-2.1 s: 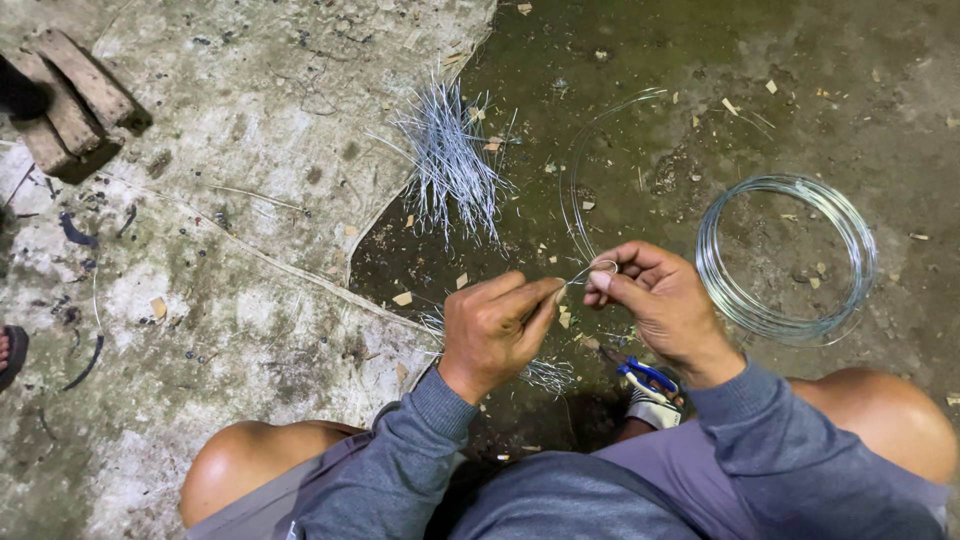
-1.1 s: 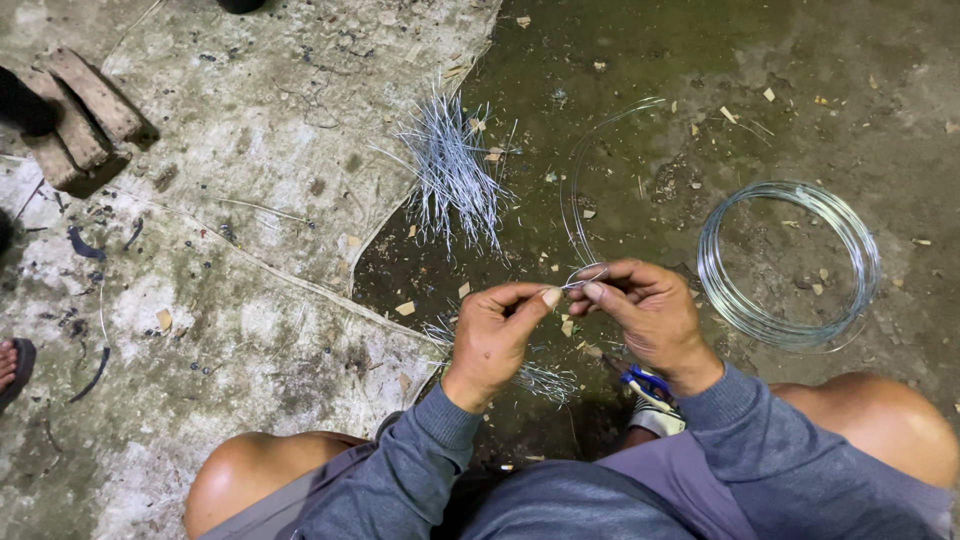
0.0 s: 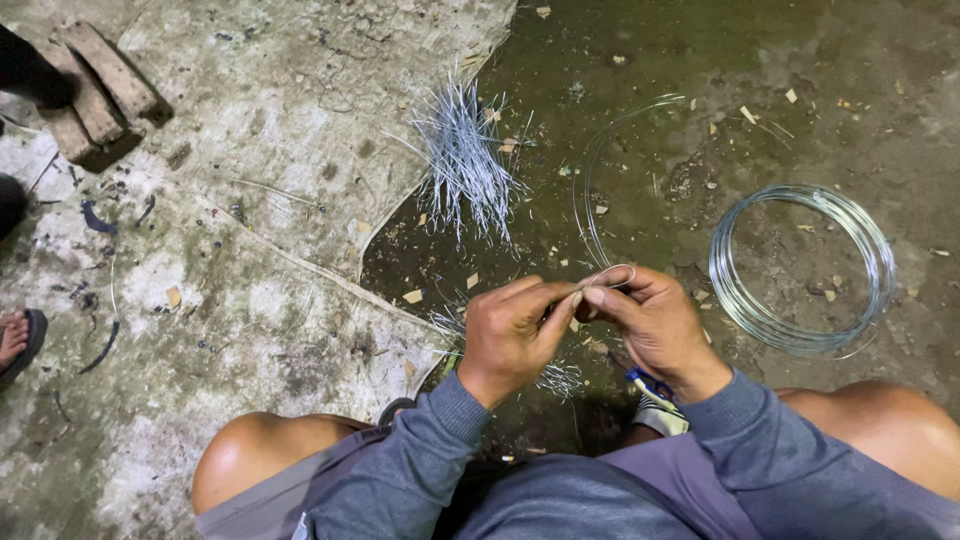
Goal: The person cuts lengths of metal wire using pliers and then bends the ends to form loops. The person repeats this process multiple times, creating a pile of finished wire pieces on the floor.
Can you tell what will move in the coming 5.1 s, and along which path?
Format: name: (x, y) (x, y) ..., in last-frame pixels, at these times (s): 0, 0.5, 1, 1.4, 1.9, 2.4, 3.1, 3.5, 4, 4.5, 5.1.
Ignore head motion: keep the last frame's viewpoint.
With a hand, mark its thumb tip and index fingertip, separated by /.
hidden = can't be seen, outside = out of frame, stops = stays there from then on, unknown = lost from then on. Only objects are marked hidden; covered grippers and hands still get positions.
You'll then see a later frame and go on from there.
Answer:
bundle of wire strands with looped end: (582, 288) (571, 286) (567, 268) (584, 272) (594, 277) (616, 291) (610, 298) (613, 297) (611, 299) (610, 305) (601, 305)
left hand: (573, 298)/(574, 287) (552, 301)/(541, 291) (510, 293)/(507, 286) (533, 298)/(529, 301) (550, 305)/(546, 301) (591, 306)/(594, 282) (596, 312)/(598, 294) (594, 307)/(598, 291) (593, 308)/(599, 293) (594, 316)/(599, 302) (583, 313)/(589, 309)
right hand: (600, 293)/(592, 285) (645, 263)/(640, 260) (674, 237)/(681, 250) (677, 231)/(685, 243) (687, 239)/(698, 246) (639, 280)/(636, 277) (624, 302)/(620, 300) (636, 306)/(616, 303) (644, 307)/(622, 298) (637, 304)/(618, 301) (625, 309)/(624, 296)

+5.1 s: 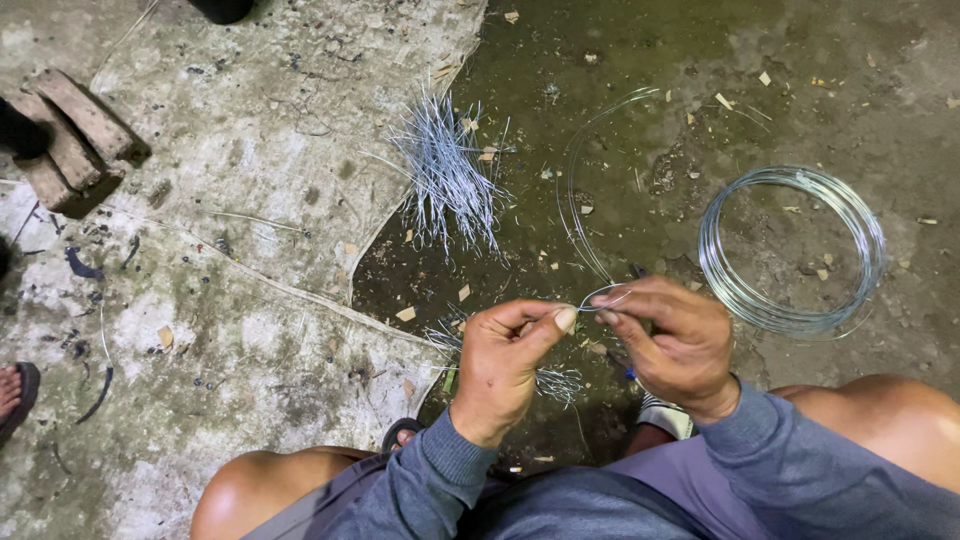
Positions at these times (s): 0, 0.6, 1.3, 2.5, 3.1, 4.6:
bundle of wire strands with looped end: (583, 309) (573, 306) (578, 323) (575, 324) (562, 310) (566, 330)
left hand: (567, 319)/(573, 314) (566, 317)/(561, 304) (562, 331)/(568, 322) (559, 335)/(563, 321) (546, 321)/(550, 307) (553, 342)/(553, 333)
right hand: (607, 312)/(605, 299) (585, 339)/(580, 320) (597, 333)/(588, 332) (590, 327)/(578, 327) (574, 343)/(577, 327) (577, 342)/(578, 320)

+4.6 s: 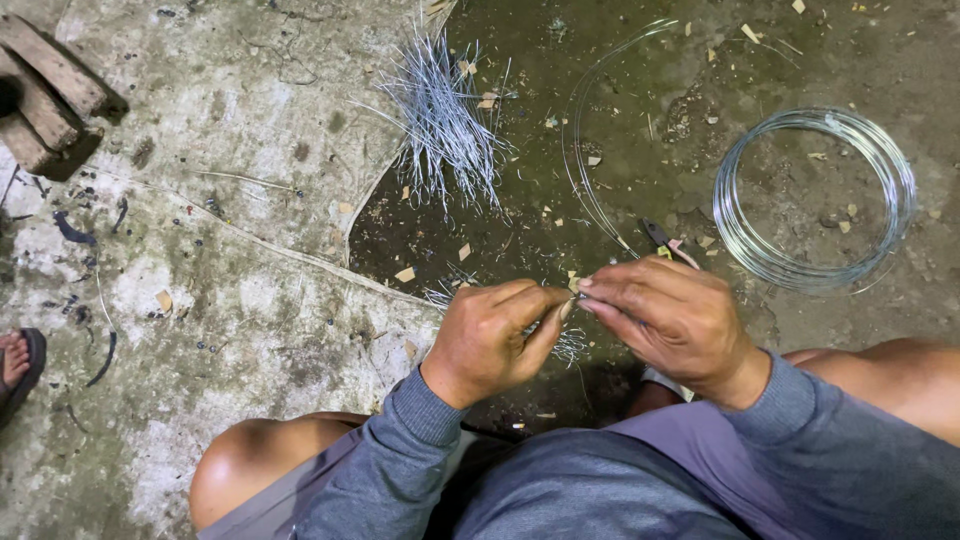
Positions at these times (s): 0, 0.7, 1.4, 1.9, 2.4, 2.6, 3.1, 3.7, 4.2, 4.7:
bundle of wire strands with looped end: (576, 295) (580, 300) (585, 300) (582, 307) (576, 313) (554, 302) (559, 240) (562, 258) (635, 187) (587, 250)
left hand: (562, 309)/(562, 300) (563, 310)/(563, 307) (574, 315)/(574, 308) (566, 317)/(565, 309) (565, 322)/(564, 318) (542, 307)/(534, 302) (580, 315)/(557, 269) (556, 295)/(569, 279) (560, 302)/(558, 284) (523, 267)/(533, 274)
right hand: (587, 308)/(589, 285) (603, 315)/(594, 294) (603, 308)/(600, 300) (609, 305)/(592, 315) (596, 321)/(599, 311) (602, 311)/(602, 305) (587, 275)/(580, 270) (600, 239)/(580, 259) (580, 257)/(575, 267) (641, 340)/(648, 324)

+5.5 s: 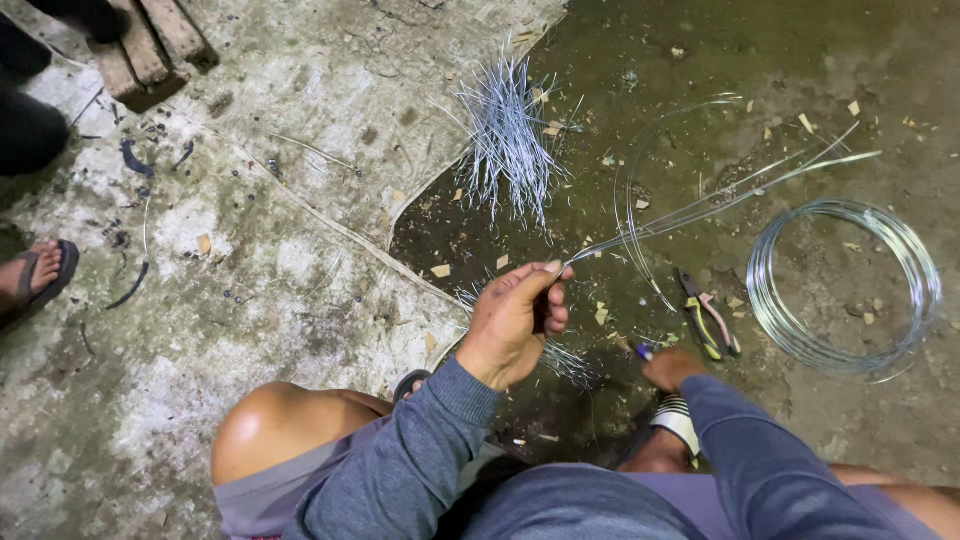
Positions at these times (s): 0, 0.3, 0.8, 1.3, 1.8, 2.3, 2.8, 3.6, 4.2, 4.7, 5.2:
bundle of wire strands with looped end: (690, 210) (706, 200) (728, 226) (716, 203) (694, 169) (717, 160) (696, 170) (682, 163) (688, 165) (667, 180) (679, 181)
blue and white handled pliers: (642, 351) (598, 293) (553, 383) (559, 398) (597, 371) (640, 344) (637, 347) (630, 340) stops
left hand: (553, 268)/(565, 277) (553, 262)/(566, 271) (569, 274)/(583, 286) (579, 283)/(570, 274) (575, 288)/(575, 279) (583, 284)/(583, 285) (581, 281)/(590, 294) stops
right hand: (638, 367)/(651, 371) (605, 309)/(607, 314) (617, 336)/(618, 310) (615, 335)/(624, 326) (613, 343)/(624, 339) (617, 350)/(611, 349) (617, 350)/(624, 347) (619, 354)/(625, 347) (621, 359)/(630, 353) (615, 359)/(620, 353) (617, 356)/(625, 345)

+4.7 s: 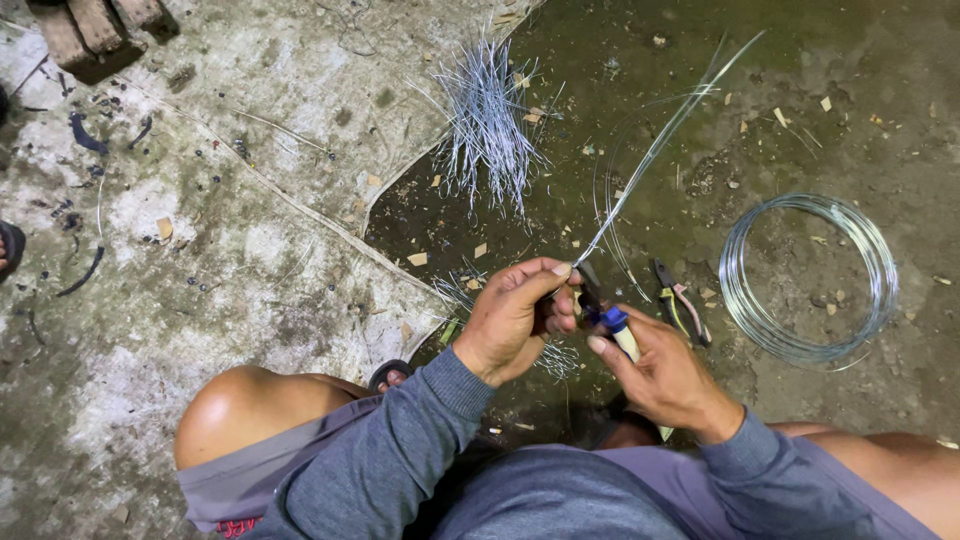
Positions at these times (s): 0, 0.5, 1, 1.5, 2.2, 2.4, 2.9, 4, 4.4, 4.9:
bundle of wire strands with looped end: (648, 165) (660, 166) (651, 152) (641, 166) (665, 174) (681, 168) (688, 151) (602, 157) (584, 166) (666, 202)
blue and white handled pliers: (614, 320) (615, 321) (619, 322) (614, 318) (616, 319) (617, 320) (617, 308) (636, 393) (636, 393) (623, 363)
left hand: (558, 268)/(573, 279) (560, 269)/(574, 284) (572, 272)/(584, 284) (567, 284)/(566, 265) (571, 278)/(576, 276) (573, 280)/(579, 283) (564, 273)/(576, 276) (576, 289)/(588, 275) (580, 294)/(593, 284) (570, 280)/(571, 279)
right hand: (594, 344)/(599, 338) (596, 341)/(604, 330) (604, 337)/(612, 316) (599, 341)/(609, 328) (602, 338)/(609, 325) (603, 341)/(605, 322) (602, 332)/(600, 312) (605, 283)/(588, 294) (595, 305)/(590, 309) (614, 393)/(630, 387)

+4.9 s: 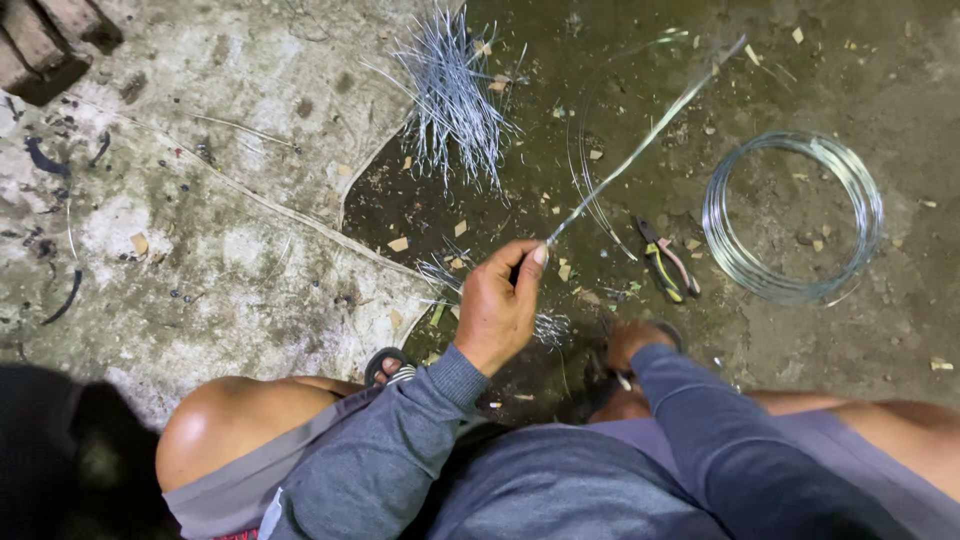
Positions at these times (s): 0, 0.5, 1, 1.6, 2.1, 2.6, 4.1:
bundle of wire strands with looped end: (630, 159) (641, 111) (652, 102) (657, 106) (682, 115) (655, 104) (446, 189)
blue and white handled pliers: (613, 327) (607, 310) (586, 260) (583, 270) (592, 274) (588, 263) (553, 263)
left hand: (541, 253)/(543, 251) (524, 245)/(542, 255) (521, 245)/(540, 258) (518, 242)/(539, 256) (529, 253)/(545, 263) (522, 253)/(518, 248) (486, 232)/(502, 233)
right hand: (609, 357)/(625, 348) (606, 320)/(626, 302) (567, 274)/(565, 248) (564, 283)/(567, 263) (574, 280)/(575, 261) (590, 279)/(591, 255) (528, 294)/(561, 305)

